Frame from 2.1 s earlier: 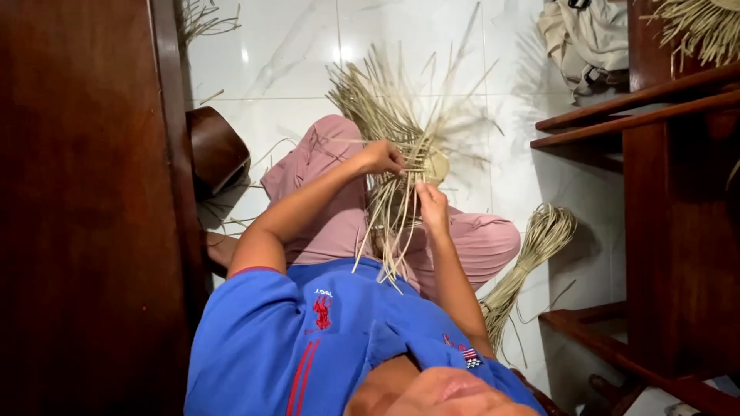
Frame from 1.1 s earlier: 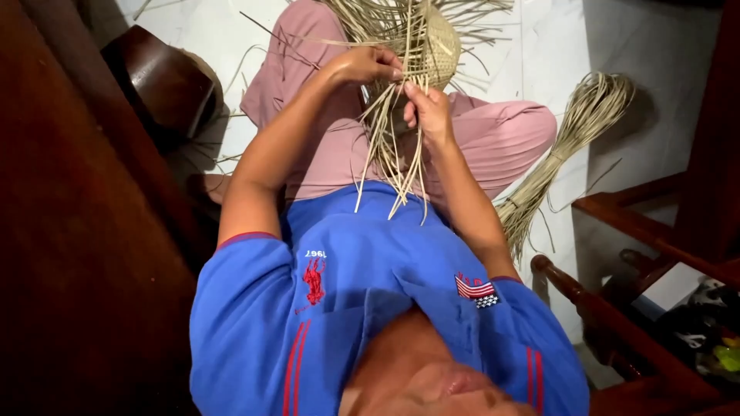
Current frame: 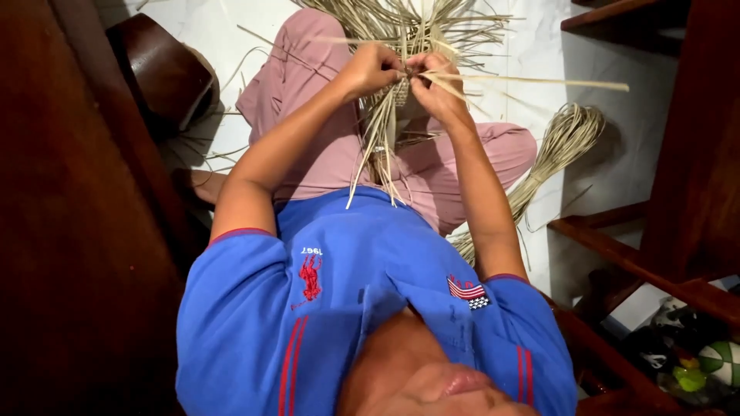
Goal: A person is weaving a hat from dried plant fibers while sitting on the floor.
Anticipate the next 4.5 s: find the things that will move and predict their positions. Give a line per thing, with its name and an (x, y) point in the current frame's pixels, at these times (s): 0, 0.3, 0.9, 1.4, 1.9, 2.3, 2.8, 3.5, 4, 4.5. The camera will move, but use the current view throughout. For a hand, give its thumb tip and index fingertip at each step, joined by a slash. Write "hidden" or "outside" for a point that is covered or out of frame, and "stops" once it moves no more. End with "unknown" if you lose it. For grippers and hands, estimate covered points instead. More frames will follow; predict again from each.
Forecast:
left hand: (396, 76)/(400, 76) (394, 72)/(399, 75) (401, 72)/(399, 75) (403, 77)/(407, 80) (400, 78)/(402, 75) (404, 70)/(402, 78) (401, 79)/(403, 80) (411, 80)/(408, 85) (411, 81)/(405, 88) (410, 86)/(405, 88)
right hand: (418, 79)/(408, 66) (403, 66)/(409, 69) (406, 67)/(410, 64) (413, 57)/(413, 62) (412, 69)/(417, 69) (404, 78)/(404, 81) (409, 82)/(409, 83) (414, 85)/(407, 90) (418, 87)/(410, 92) (417, 94)/(412, 95)

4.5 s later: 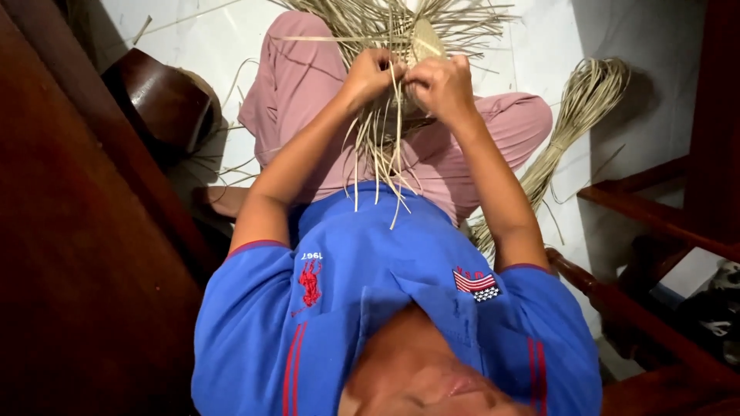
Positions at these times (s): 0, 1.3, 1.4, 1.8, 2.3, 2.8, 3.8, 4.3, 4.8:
left hand: (403, 69)/(398, 72) (415, 80)/(415, 68) (412, 79)/(415, 70) (410, 73)/(411, 52) (404, 70)/(405, 45) (360, 56)/(358, 47) (391, 53)/(385, 46) (389, 64)/(382, 66) (394, 93)/(394, 90)
right hand: (410, 77)/(405, 79) (429, 68)/(428, 62) (432, 65)/(434, 59) (419, 78)/(425, 76) (388, 76)/(389, 88) (436, 56)/(436, 56) (398, 84)/(385, 95) (405, 98)/(400, 112) (403, 94)/(395, 102)

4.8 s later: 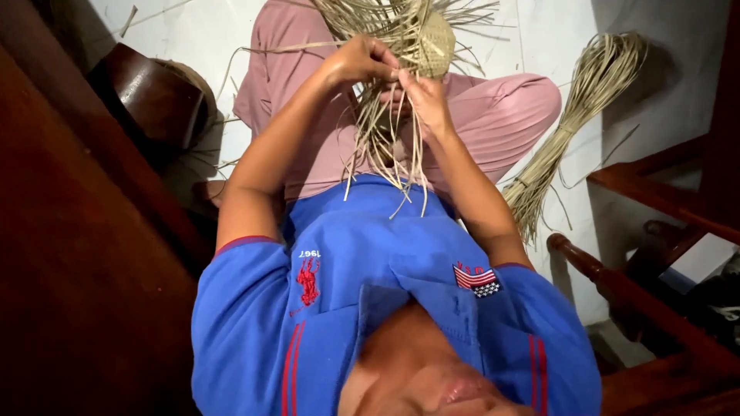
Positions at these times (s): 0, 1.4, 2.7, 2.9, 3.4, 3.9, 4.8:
left hand: (394, 75)/(394, 71) (395, 61)/(396, 66) (391, 60)/(393, 46) (388, 52)/(391, 52) (391, 49)/(395, 46) (390, 56)/(392, 59) (395, 66)/(398, 56)
right hand: (404, 76)/(396, 85) (419, 58)/(406, 55) (393, 33)/(391, 38) (397, 43)/(396, 38) (404, 47)/(397, 46) (398, 50)/(403, 35) (414, 56)/(418, 39)

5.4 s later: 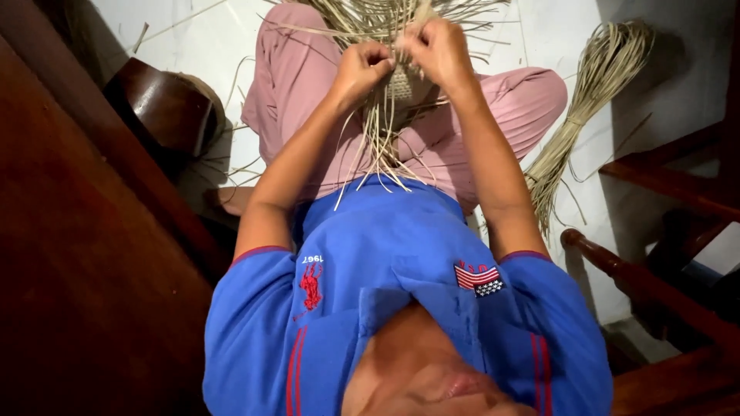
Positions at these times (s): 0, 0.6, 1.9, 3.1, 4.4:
left hand: (390, 64)/(391, 67) (398, 71)/(400, 68) (400, 70)/(406, 67) (408, 70)/(400, 74) (401, 70)/(403, 49)
right hand: (405, 39)/(413, 45) (409, 58)/(412, 49) (413, 56)/(409, 58) (422, 49)/(424, 53) (416, 64)/(418, 60)

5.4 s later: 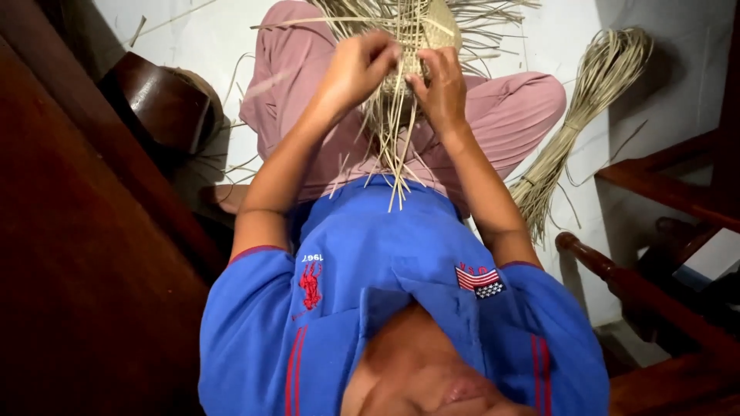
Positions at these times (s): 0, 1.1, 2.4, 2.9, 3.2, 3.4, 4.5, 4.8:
left hand: (395, 52)/(398, 55) (394, 64)/(394, 71) (390, 58)/(393, 51) (395, 58)/(399, 58) (398, 63)/(403, 54) (398, 60)/(404, 62) (396, 65)/(399, 64) (401, 66)/(404, 65)
right hand: (414, 71)/(420, 54) (430, 76)/(415, 90) (404, 52)/(406, 55) (406, 59)/(404, 57) (409, 51)/(414, 40) (405, 59)/(407, 62) (408, 63)/(414, 63) (413, 62)/(413, 64)

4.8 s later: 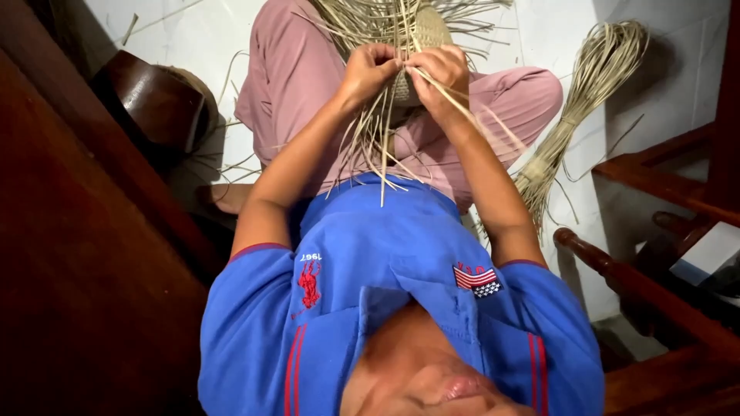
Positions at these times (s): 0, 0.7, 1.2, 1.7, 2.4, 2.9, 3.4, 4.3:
left hand: (398, 66)/(401, 65) (405, 65)/(405, 71) (406, 66)/(403, 71) (407, 69)/(398, 87) (397, 57)/(397, 42) (400, 39)/(393, 21) (376, 58)/(379, 62) (380, 70)/(380, 70)
right hand: (409, 62)/(410, 64) (419, 53)/(415, 62) (413, 68)/(412, 74) (481, 6)/(487, 6) (417, 64)/(418, 58) (353, 99)/(344, 80) (441, 57)/(438, 58) (397, 76)/(386, 86)

